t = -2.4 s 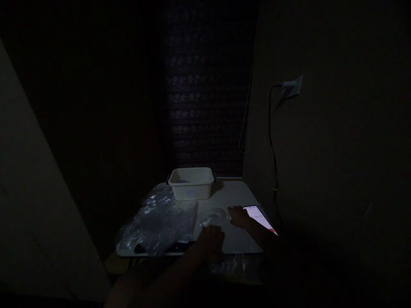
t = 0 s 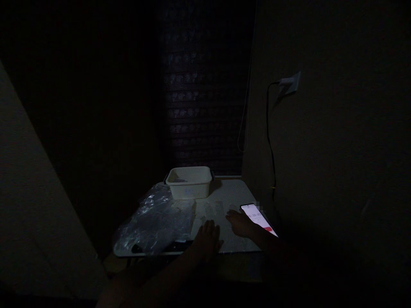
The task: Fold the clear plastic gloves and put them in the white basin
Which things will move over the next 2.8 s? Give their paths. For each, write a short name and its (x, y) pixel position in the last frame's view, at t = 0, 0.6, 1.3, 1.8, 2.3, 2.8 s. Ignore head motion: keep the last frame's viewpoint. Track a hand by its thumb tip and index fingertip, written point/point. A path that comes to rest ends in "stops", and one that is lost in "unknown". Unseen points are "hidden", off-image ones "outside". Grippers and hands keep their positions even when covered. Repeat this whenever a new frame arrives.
left hand: (222, 242)/(219, 227) (232, 241)/(227, 226) (239, 261)/(240, 239) (235, 255)/(235, 248) (242, 269)/(242, 259) (230, 239)/(227, 239)
right hand: (234, 226)/(227, 222) (244, 220)/(243, 221) unknown

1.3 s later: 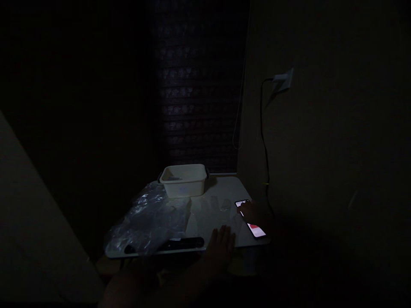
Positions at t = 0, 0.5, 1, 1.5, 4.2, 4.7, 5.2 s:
left hand: (234, 257)/(235, 235) (229, 251)/(229, 244) (237, 264)/(236, 254) (225, 236)/(222, 235) unknown

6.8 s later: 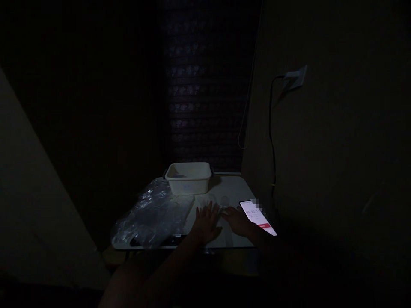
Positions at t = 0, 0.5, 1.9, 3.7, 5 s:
left hand: (221, 230)/(219, 207) (219, 226)/(219, 207) (207, 240)/(211, 238) (205, 220)/(203, 222) (206, 221)/(203, 219)
right hand: (229, 221)/(220, 217) (233, 219)/(225, 215) (242, 249)/(226, 223) (231, 218)/(229, 215) (231, 221)/(232, 212)

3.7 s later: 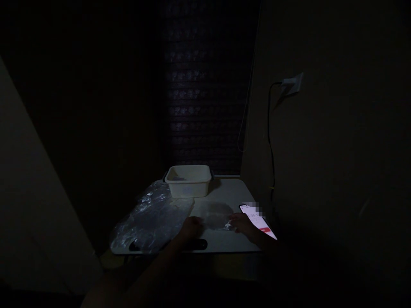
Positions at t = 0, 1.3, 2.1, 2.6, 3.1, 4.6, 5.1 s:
left hand: (205, 223)/(203, 226) (205, 225)/(203, 222) (206, 227)/(201, 219) stops
right hand: (231, 222)/(229, 219) (231, 225)/(232, 216) (229, 227)/(230, 216) (231, 226)/(230, 215) (230, 223)/(230, 213) stops

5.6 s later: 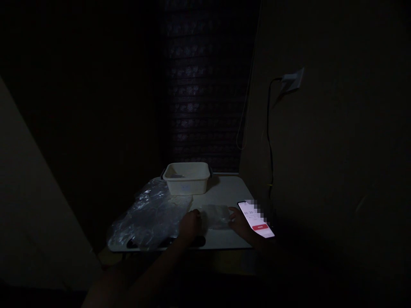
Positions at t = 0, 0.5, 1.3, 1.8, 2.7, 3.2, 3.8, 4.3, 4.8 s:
clear plastic glove: (216, 217) (215, 220) (215, 219) (216, 220) (211, 209) (208, 221) (210, 219) (210, 213) (213, 218)
left hand: (199, 219)/(199, 216) (207, 232)/(205, 219) (212, 224)/(209, 213) (212, 223)/(205, 210) (200, 203)/(203, 205) (201, 213)/(202, 215) (202, 212)/(205, 212) (199, 214)/(202, 210) (198, 213)/(199, 212)

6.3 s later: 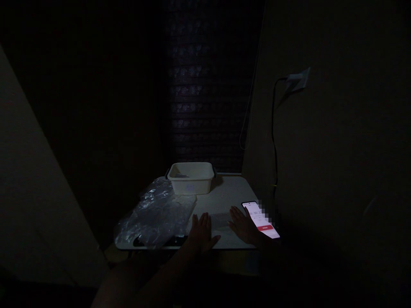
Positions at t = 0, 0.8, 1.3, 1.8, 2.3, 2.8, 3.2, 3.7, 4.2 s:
clear plastic glove: (220, 222) (219, 224) (224, 219) (220, 211) (220, 213) (219, 215) (219, 218) (220, 225) (218, 230)
left hand: (220, 236)/(211, 218) (212, 238)/(212, 236) (222, 224)/(219, 214) (213, 211)/(211, 215) (213, 211)/(215, 210) (210, 212)/(213, 211) (210, 212)/(213, 211) (226, 244)/(219, 216) (231, 254)/(225, 221)
right hand: (229, 223)/(228, 211) (230, 221)/(234, 243) (225, 217)/(225, 216) (223, 212)/(224, 212) (224, 212)/(222, 211) (228, 207)/(222, 203) (225, 213)/(223, 208) (223, 223)/(217, 214) (220, 231)/(216, 220)

